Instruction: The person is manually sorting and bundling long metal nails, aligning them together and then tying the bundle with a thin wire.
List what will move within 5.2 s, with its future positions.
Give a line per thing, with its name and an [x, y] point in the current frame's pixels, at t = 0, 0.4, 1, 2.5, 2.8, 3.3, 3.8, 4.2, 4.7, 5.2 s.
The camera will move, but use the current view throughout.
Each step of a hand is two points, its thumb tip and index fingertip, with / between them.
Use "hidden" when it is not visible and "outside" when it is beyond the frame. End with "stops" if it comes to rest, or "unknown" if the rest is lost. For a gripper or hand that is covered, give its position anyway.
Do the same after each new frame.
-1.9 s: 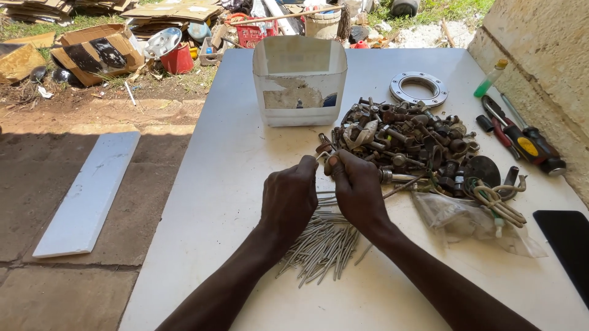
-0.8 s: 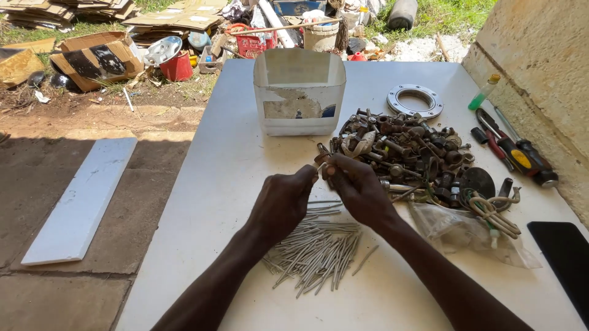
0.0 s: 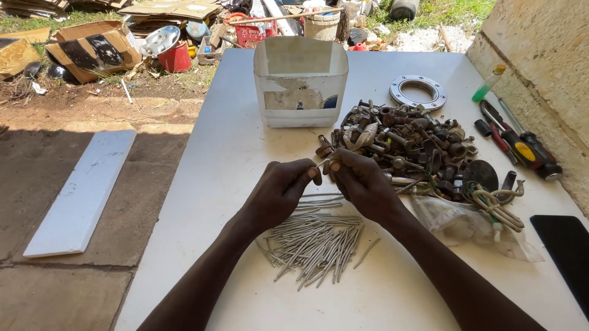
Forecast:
thin gray metal wire: [322, 164] [324, 162] [318, 160] [316, 174] [318, 173] [323, 160] [312, 182] [304, 183] [331, 155] [320, 163]
left hand: [314, 167]/[317, 187] [316, 166]/[327, 191] [306, 160]/[312, 149] [308, 174]/[310, 176] [310, 174]/[307, 186] [309, 156]/[323, 165] [304, 146]/[345, 152] [286, 144]/[329, 181] [323, 165]/[332, 152] [298, 164]/[315, 161]
right hand: [334, 162]/[322, 172] [334, 158]/[322, 169] [335, 157]/[316, 154] [327, 173]/[320, 163] [325, 174]/[323, 166] [333, 160]/[330, 162] [313, 182]/[308, 187] [303, 183]/[295, 197] [349, 148]/[332, 165] [332, 163]/[326, 183]

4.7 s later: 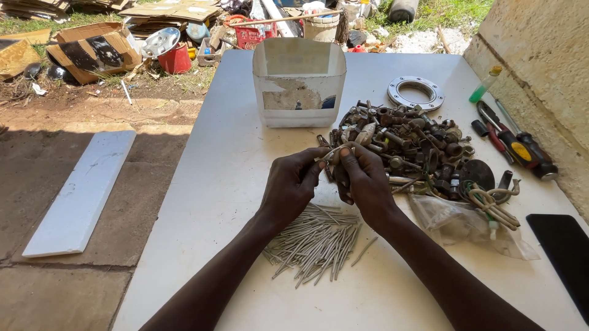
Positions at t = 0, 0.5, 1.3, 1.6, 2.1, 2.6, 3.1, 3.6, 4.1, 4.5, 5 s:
thin gray metal wire: [329, 154] [319, 162] [335, 157] [331, 153] [325, 166] [326, 159] [329, 155] [326, 171] [327, 194] [324, 160] [327, 180]
left hand: [322, 164]/[331, 151] [296, 163]/[314, 160] [326, 179]/[325, 188] [323, 166]/[333, 156] [308, 173]/[319, 173] [312, 174]/[327, 165] [320, 170]/[328, 154] [309, 173]/[324, 176] [309, 192]/[314, 202] [306, 169]/[319, 167] [311, 177]/[325, 183]
right hand: [347, 147]/[331, 164] [330, 162]/[325, 182] [347, 154]/[332, 169] [339, 150]/[327, 169] [335, 163]/[324, 164] [330, 156]/[325, 173] [340, 151]/[327, 167] [336, 172]/[317, 162] [341, 195]/[327, 194] [333, 160]/[322, 164] [337, 181]/[321, 184]

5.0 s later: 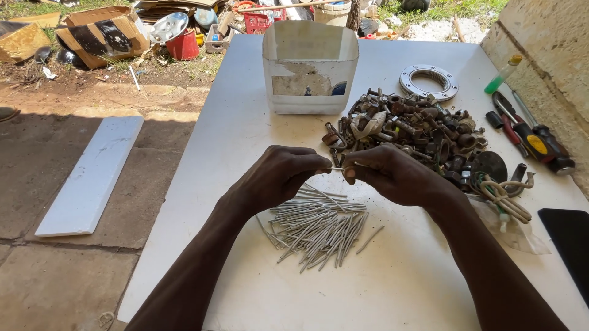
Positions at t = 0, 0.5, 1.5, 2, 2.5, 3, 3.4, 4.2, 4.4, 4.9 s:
thin gray metal wire: [336, 168] [340, 148] [372, 157] [369, 154] [377, 151] [367, 148] [383, 148] hidden hidden hidden
thin gray metal wire: [322, 195] [322, 195] [322, 195] [323, 180] [319, 162] [307, 137] [326, 166] [317, 144] [317, 141] [320, 149]
left hand: [320, 164]/[334, 171] [336, 162]/[346, 172] [306, 168]/[312, 169] [304, 178]/[306, 180] [304, 162]/[302, 165] [289, 145]/[295, 146] [306, 160]/[311, 163] [307, 143]/[302, 152] [305, 139]/[306, 150] [314, 146]/[316, 157]
right hand: [346, 169]/[329, 172] [351, 142]/[339, 166] [375, 129]/[363, 141] [366, 137]/[364, 149] [374, 128]/[373, 157] [352, 137]/[345, 159] [380, 123]/[373, 144] outside/[309, 30] [313, 28]/[312, 28] [334, 144]/[329, 150]

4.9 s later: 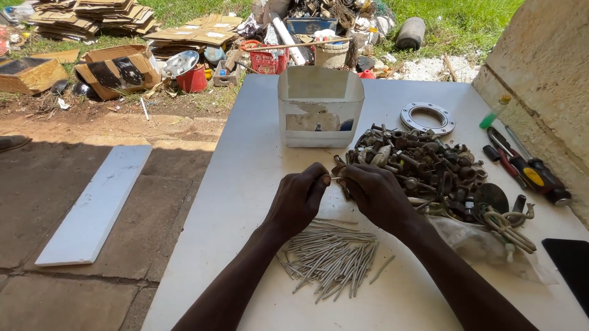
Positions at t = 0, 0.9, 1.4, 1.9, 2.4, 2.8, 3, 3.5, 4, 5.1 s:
thin gray metal wire: [335, 178] [340, 181] [337, 175] [346, 176] [345, 175] [342, 168] [346, 171] [341, 175] [333, 177] [334, 191]
left hand: [327, 175]/[328, 186] [334, 189]/[332, 203] [320, 166]/[342, 156] [344, 184]/[363, 155] [353, 187]/[360, 157] [342, 179]/[345, 165] [341, 182]/[347, 167] [326, 183]/[342, 180] [323, 181]/[330, 181] [328, 195]/[326, 204]
right hand: [345, 173]/[340, 179] [346, 183]/[346, 186] [351, 170]/[347, 177] [352, 173]/[344, 169] [349, 182]/[345, 187] [349, 169]/[337, 185] [354, 166]/[340, 182] [348, 167]/[341, 189] [345, 177]/[336, 189] [343, 192]/[335, 199]

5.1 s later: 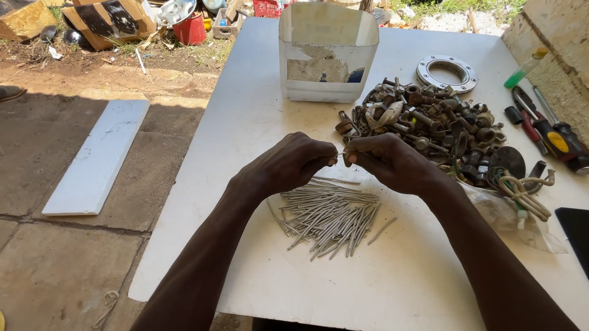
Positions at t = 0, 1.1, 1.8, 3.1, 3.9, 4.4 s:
thin gray metal wire: [341, 153] [342, 155] [345, 136] [339, 129] [341, 129] [341, 137]
left hand: [333, 156]/[331, 166] [335, 156]/[344, 161] [338, 141]/[342, 155] [336, 133]/[341, 138] [339, 131]/[346, 138] [333, 141]/[338, 144]
right hand: [349, 155]/[341, 162] [347, 148]/[336, 148] [360, 136]/[344, 150] [332, 149]/[344, 123] [345, 140]/[338, 155] [351, 139]/[347, 144]

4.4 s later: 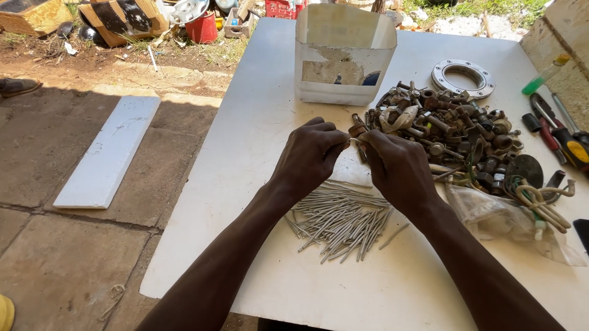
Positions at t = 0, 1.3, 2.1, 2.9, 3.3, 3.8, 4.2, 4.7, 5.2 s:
thin gray metal wire: [354, 140] [358, 151] [376, 138] hidden hidden hidden hidden hidden hidden
thin gray metal wire: [346, 183] [346, 183] [344, 186] [349, 158] [352, 157] [360, 136] [338, 165] [350, 152] [361, 138]
left hand: [347, 143]/[351, 147] [362, 146]/[365, 144] [332, 179]/[334, 181] [342, 155]/[337, 164] [346, 154]/[342, 164] [350, 130]/[357, 148] [343, 114]/[385, 125] [348, 122]/[376, 153] [349, 111]/[370, 124]
right hand: [365, 141]/[360, 146] [360, 139]/[345, 149] [379, 131]/[364, 147] [355, 153]/[352, 167] [355, 155]/[351, 159] [369, 136]/[361, 150] [349, 155]/[343, 160] [339, 168]/[332, 160] [369, 137]/[359, 145]

